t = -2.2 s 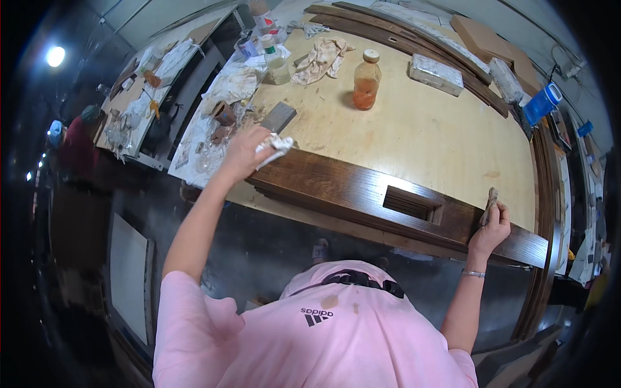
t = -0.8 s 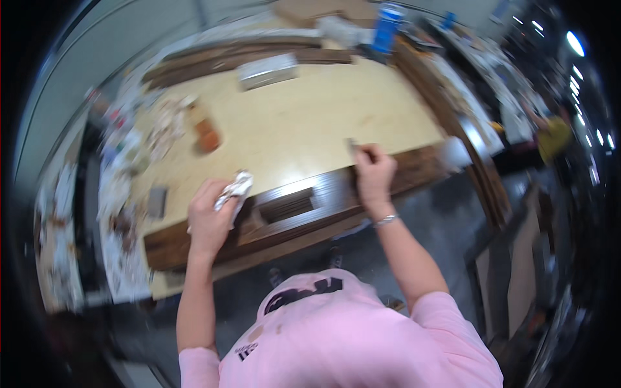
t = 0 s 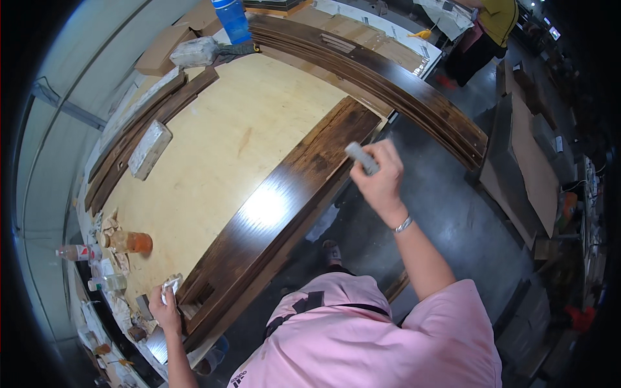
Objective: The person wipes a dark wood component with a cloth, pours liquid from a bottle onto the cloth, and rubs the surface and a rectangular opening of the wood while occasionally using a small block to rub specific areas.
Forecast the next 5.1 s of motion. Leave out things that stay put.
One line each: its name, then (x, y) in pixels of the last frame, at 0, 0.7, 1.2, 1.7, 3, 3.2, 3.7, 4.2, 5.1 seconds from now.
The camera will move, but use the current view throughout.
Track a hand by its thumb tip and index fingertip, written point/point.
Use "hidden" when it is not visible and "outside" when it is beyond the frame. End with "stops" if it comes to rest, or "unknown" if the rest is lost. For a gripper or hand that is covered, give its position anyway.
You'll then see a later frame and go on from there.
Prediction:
stained white wiping cloth: (171, 286) (170, 286) (172, 286) (156, 316) (159, 342) (161, 340) (168, 352) (177, 372) (210, 319)
small gray sanding block: (362, 158) (314, 222) (293, 238) (230, 301) (142, 344) (150, 332) stops
left hand: (168, 289)/(167, 288) (167, 288)/(165, 287) (170, 287)/(168, 287) (157, 315)/(159, 315) (153, 352)/(138, 345) (154, 335)/(149, 332) (157, 316)/(160, 309) (175, 318)/(174, 306) (175, 318)/(173, 307)
right hand: (361, 162)/(366, 155) (317, 227)/(311, 214) (295, 241)/(292, 229) (231, 303)/(227, 296) (175, 355)/(165, 345) (170, 344)/(152, 330) (182, 367)/(171, 365) (188, 378)/(176, 379) (216, 319)/(205, 318)

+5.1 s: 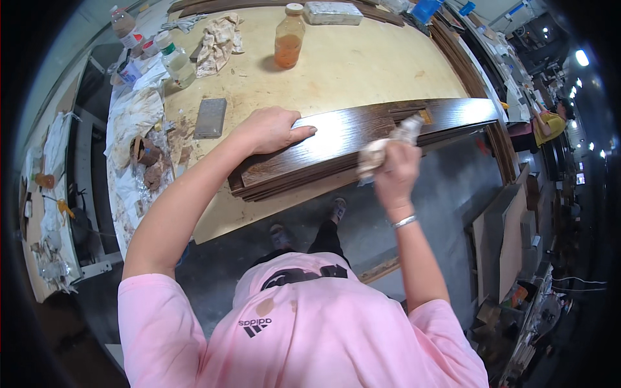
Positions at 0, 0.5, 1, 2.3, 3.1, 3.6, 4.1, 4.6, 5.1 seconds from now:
stained white wiping cloth: (383, 151) (385, 137) (438, 139) (341, 134) (373, 127) (392, 127) (481, 123) (447, 119) (469, 116)
left hand: (312, 133)/(291, 129) (301, 134)/(284, 132) (303, 134)/(284, 131) (304, 133)/(281, 132) (298, 135)/(275, 134) (294, 134)/(273, 131) (272, 141)/(259, 137) (404, 110)/(398, 106) (397, 111)/(388, 108)
right hand: (387, 156)/(386, 146) (391, 146)/(392, 133) (447, 141)/(449, 137) (342, 151)/(343, 138) (372, 144)/(373, 134) (383, 143)/(387, 136) (478, 127)/(480, 125) (445, 133)/(445, 131) (465, 123)/(467, 122)

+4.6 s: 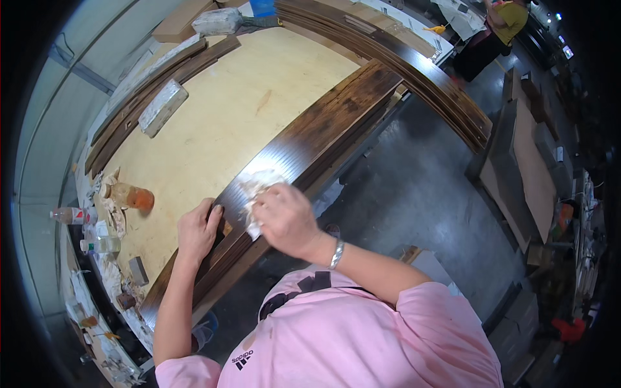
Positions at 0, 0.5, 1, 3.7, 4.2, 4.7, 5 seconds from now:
stained white wiping cloth: (257, 192) (312, 137) (376, 94) (355, 208) (349, 205) (333, 205) (342, 174)
left hand: (219, 207)/(217, 202) (214, 214)/(210, 213) (214, 219)/(208, 217) (334, 176)/(334, 175) (292, 144)/(285, 153) (319, 160)/(319, 161) (302, 116)/(306, 114)
right hand: (260, 216)/(258, 213) (307, 156)/(310, 152) (377, 99)/(383, 98) (354, 246)/(372, 221) (391, 245)/(397, 236) (350, 215)/(365, 201) (371, 180)/(368, 173)

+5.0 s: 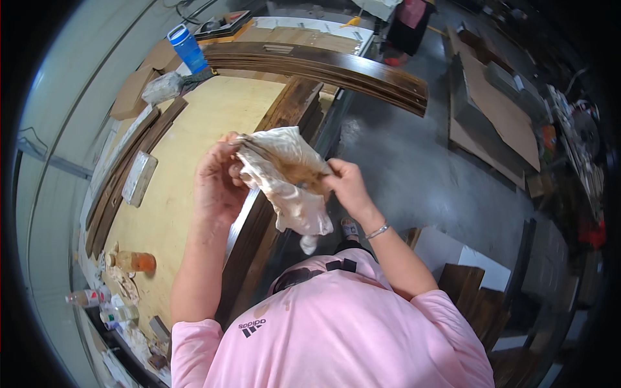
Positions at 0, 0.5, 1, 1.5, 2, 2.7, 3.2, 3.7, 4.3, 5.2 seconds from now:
stained white wiping cloth: (287, 179) (334, 147) (325, 113) (313, 94) hidden hidden (308, 91) (307, 97) (316, 103) (297, 126)
left hand: (230, 145)/(234, 142) (334, 170)/(327, 156) (263, 158)/(257, 152) (260, 164)/(254, 175) (214, 181)/(212, 191) (216, 199)/(219, 211) (215, 211)/(217, 225) (210, 223)/(213, 236) (214, 218)/(216, 231) (227, 209)/(223, 214)
right hand: (321, 178)/(318, 173) (348, 113)/(335, 112) (329, 114)/(315, 96) (309, 102)/(306, 93) (244, 173)/(231, 161) (268, 137)/(260, 129) (308, 93)/(304, 88) (307, 101)/(309, 93) (311, 100)/(310, 90) (288, 120)/(292, 110)

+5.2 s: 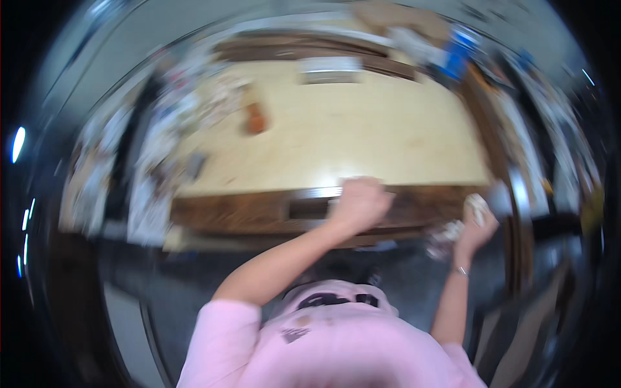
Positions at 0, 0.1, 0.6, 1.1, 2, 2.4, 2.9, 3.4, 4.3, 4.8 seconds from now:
stained white wiping cloth: (468, 215) (464, 215) (496, 220) (505, 224) (464, 198) (458, 201) (470, 216) (419, 203) (342, 204) (256, 180)
left hand: (384, 199)/(374, 194) (377, 199)/(368, 189) (372, 202)/(366, 188) (369, 200)/(363, 187) (376, 200)/(367, 186) (379, 199)/(370, 185) (380, 202)/(380, 184) (353, 204)/(357, 202) (296, 282)/(297, 265) (244, 194)/(247, 183)
right hand: (470, 205)/(478, 204) (476, 205)/(483, 208) (504, 209)/(508, 214) (530, 214)/(529, 212) (466, 203)/(470, 198) (462, 207)/(464, 200) (478, 215)/(476, 200) (462, 192)/(458, 177) (344, 149)/(328, 147) (263, 140)/(251, 134)

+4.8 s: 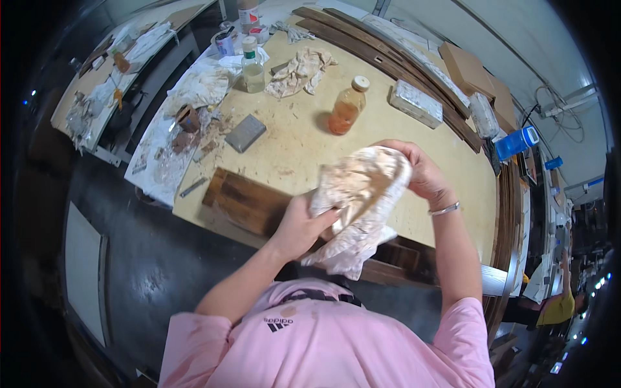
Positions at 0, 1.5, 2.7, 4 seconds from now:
stained white wiping cloth: (357, 204) (302, 175) (172, 218) (243, 197)
plastic bottle of orange liquid: (347, 107) (368, 136) (341, 100) (341, 100)
dark wood plank with rectangular opening: (404, 254) (404, 254) (404, 254) (381, 246)
left hand: (338, 214)/(340, 199) (296, 177)/(304, 151) (179, 248)/(160, 228) (276, 207)/(255, 185)
right hand: (385, 168)/(366, 149) (377, 141)/(370, 123) (397, 229)/(395, 182) (416, 279)/(425, 239)

